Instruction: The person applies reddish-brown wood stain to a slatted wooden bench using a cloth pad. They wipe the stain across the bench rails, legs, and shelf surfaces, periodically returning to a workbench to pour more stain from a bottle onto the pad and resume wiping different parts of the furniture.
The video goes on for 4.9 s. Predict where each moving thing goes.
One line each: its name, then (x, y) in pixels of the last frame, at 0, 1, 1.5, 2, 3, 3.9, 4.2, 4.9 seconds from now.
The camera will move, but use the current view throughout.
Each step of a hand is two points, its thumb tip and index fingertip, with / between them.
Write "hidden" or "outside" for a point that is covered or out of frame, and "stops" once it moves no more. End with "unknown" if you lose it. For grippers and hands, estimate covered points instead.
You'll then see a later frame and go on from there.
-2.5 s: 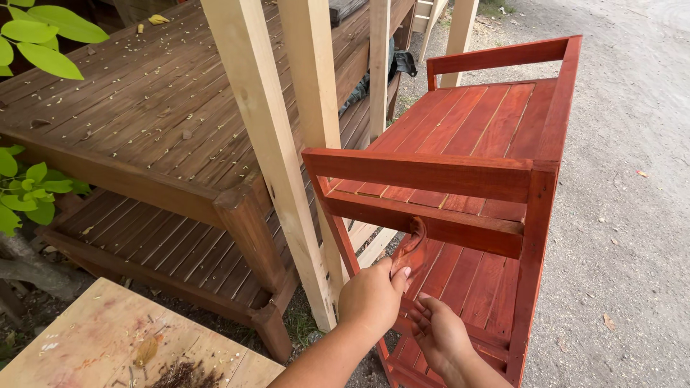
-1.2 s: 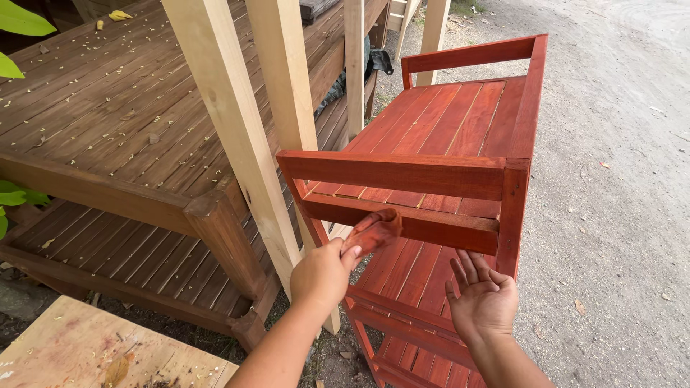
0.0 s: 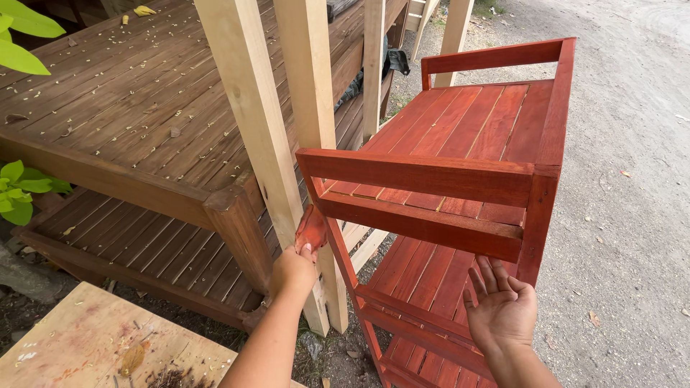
cloth-wrapped brush with orange and black handle: (310, 233) (351, 234) (345, 230) (488, 270) outside outside (155, 367) (129, 333)
left hand: (316, 244)/(312, 257) (347, 250)/(342, 255) (345, 244)/(339, 249) (459, 286)/(440, 287) outside outside outside outside
right hand: (511, 276)/(490, 253) (505, 277)/(485, 252) (505, 284)/(485, 258) (513, 301)/(491, 278) (266, 383)/(258, 368) (221, 369)/(219, 374) (170, 384)/outside (168, 368)/(144, 361)

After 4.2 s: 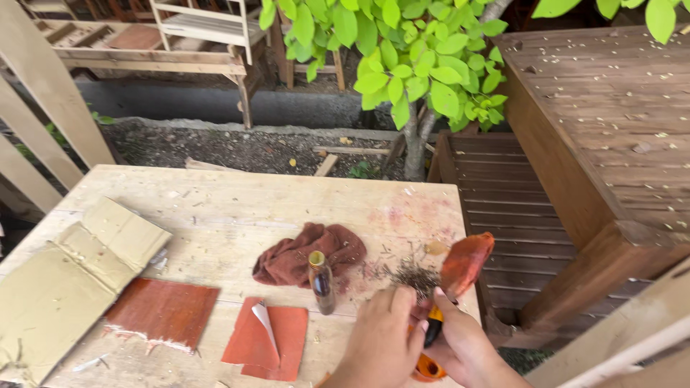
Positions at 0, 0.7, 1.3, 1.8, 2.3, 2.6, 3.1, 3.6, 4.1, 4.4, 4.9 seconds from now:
cloth-wrapped brush with orange and black handle: (456, 278) (435, 238) (408, 232) (406, 235) (412, 239) (413, 236) (413, 235) (423, 246) (420, 277) (410, 284) (412, 287)
glass bottle of wood stain: (322, 286) (331, 278) (402, 297) (391, 303) (387, 308) (390, 309) (388, 309) (382, 309) (382, 309) (381, 312) (384, 319)
small gold bottle cap: (317, 259) hidden hidden hidden hidden hidden hidden (341, 296) (346, 320) stops
left hand: (415, 319)/(405, 291) (343, 267)/(333, 257) (394, 307)/(397, 289) (376, 297)/(390, 282) (387, 296)/(382, 277) (392, 307)/(398, 285) (396, 290)/(392, 273) (345, 303)/(333, 277) (368, 339)/(352, 280) (392, 333)/(380, 291) (379, 343)/(384, 319)
right hand: (441, 294)/(424, 305) (435, 283)/(432, 263) (394, 310)/(388, 285) (387, 313)/(385, 291) (385, 309)/(386, 286) (387, 309)/(389, 289) (385, 306)/(387, 284) (435, 300)/(443, 283) (442, 331)/(446, 307) (433, 335)/(433, 311) (447, 329)/(448, 314)

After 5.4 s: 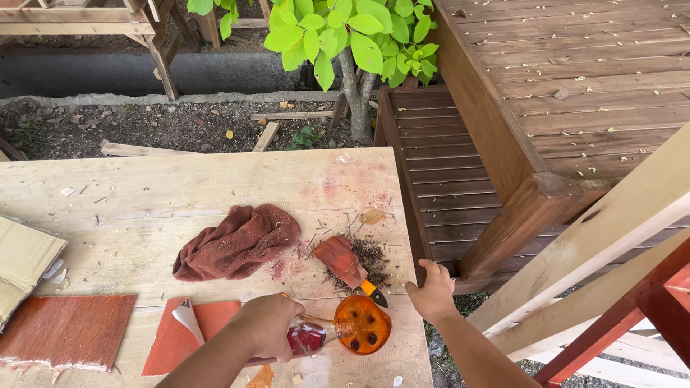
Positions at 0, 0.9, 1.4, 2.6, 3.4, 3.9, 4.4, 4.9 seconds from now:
glass bottle of wood stain: (300, 338) (301, 336) (296, 335) (291, 271) (292, 273) (308, 271) (318, 269) (301, 274)
small gold bottle cap: (285, 303) (285, 303) (285, 303) (285, 303) (265, 295) (285, 256) hidden hidden
left hand: (278, 359)/(290, 329) (276, 357)/(291, 323) (288, 355)/(306, 312) (294, 291)/(293, 259) (273, 297)/(270, 284) (290, 265)/(292, 245) (303, 261)/(300, 256) (285, 265)/(295, 255)
right hand: (408, 286)/(422, 262) (403, 292)/(414, 259) (400, 292)/(409, 262) (342, 283)/(340, 261) (297, 290)/(301, 255) (301, 282)/(304, 254) (305, 273)/(309, 252) (300, 284)/(304, 252)

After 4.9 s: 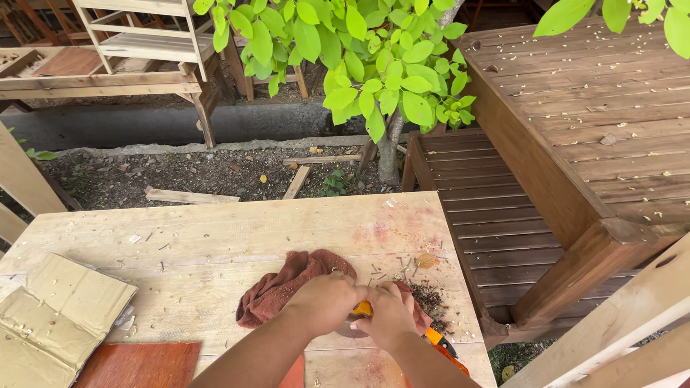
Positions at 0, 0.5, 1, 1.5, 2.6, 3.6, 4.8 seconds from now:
cloth-wrapped brush with orange and black handle: (424, 322) (424, 322) (424, 322) (424, 322) (424, 322) (396, 298) (440, 277)
left hand: (347, 309)/(356, 298) (367, 299)/(349, 290) (356, 309)/(356, 292) (353, 320)/(371, 303) (365, 298)/(348, 297) (371, 294)/(344, 291) (428, 286)/(432, 270)
right hand: (358, 328)/(359, 295) (362, 309)/(363, 296) (360, 326)/(363, 298) (360, 328)/(362, 298) (358, 330)/(361, 298) (391, 315)/(392, 282) (462, 286)/(447, 303)

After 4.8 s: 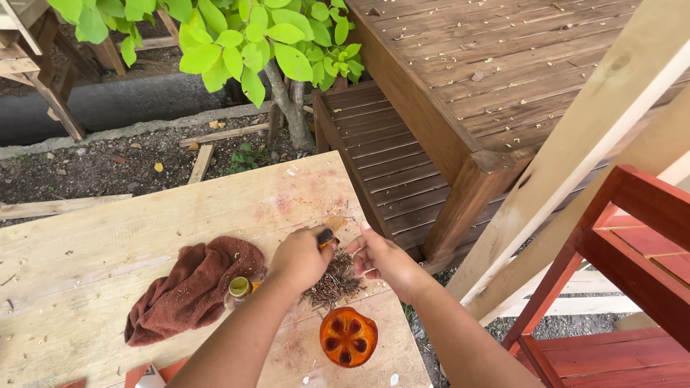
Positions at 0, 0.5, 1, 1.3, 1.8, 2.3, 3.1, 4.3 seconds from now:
cloth-wrapped brush with orange and black handle: (326, 239) (319, 252) (343, 324) (356, 331) (317, 311) (410, 275) (520, 242) (621, 264)
left hand: (331, 247)/(334, 230) (311, 236)/(315, 234) (349, 321)/(335, 319) (360, 338)/(355, 321) (301, 280)/(302, 294) (378, 256)/(393, 271) (500, 242)/(503, 246) (625, 282)/(637, 253)
right hand: (363, 239)/(354, 258) (381, 302)/(375, 302) (373, 339)/(363, 310) (370, 340)/(360, 316) (370, 333)/(358, 311) (454, 344)/(445, 325) outside/(548, 371) (548, 387)/(534, 369)

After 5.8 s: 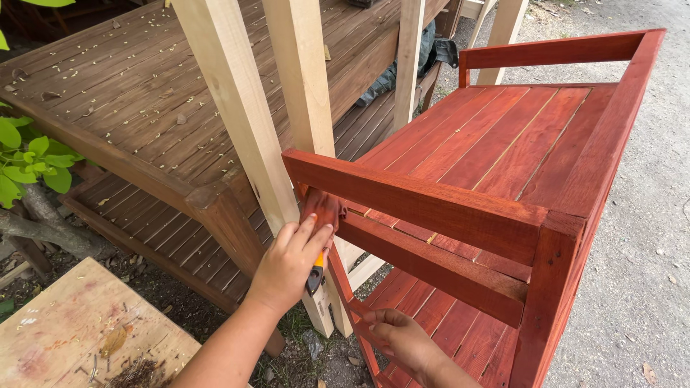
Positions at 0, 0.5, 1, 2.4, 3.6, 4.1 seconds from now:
cloth-wrapped brush with orange and black handle: (321, 221) (308, 213) (304, 208) outside (320, 299) (297, 224)
left hand: (316, 249)/(322, 222) (316, 234)/(317, 207) (302, 212)/(301, 199) outside (309, 300)/(318, 302) (293, 240)/(296, 232)
right hand: (374, 329)/(363, 321) (368, 329)/(359, 320) (365, 325)/(355, 315) outside (397, 351)/(394, 339) (397, 349)/(392, 339)

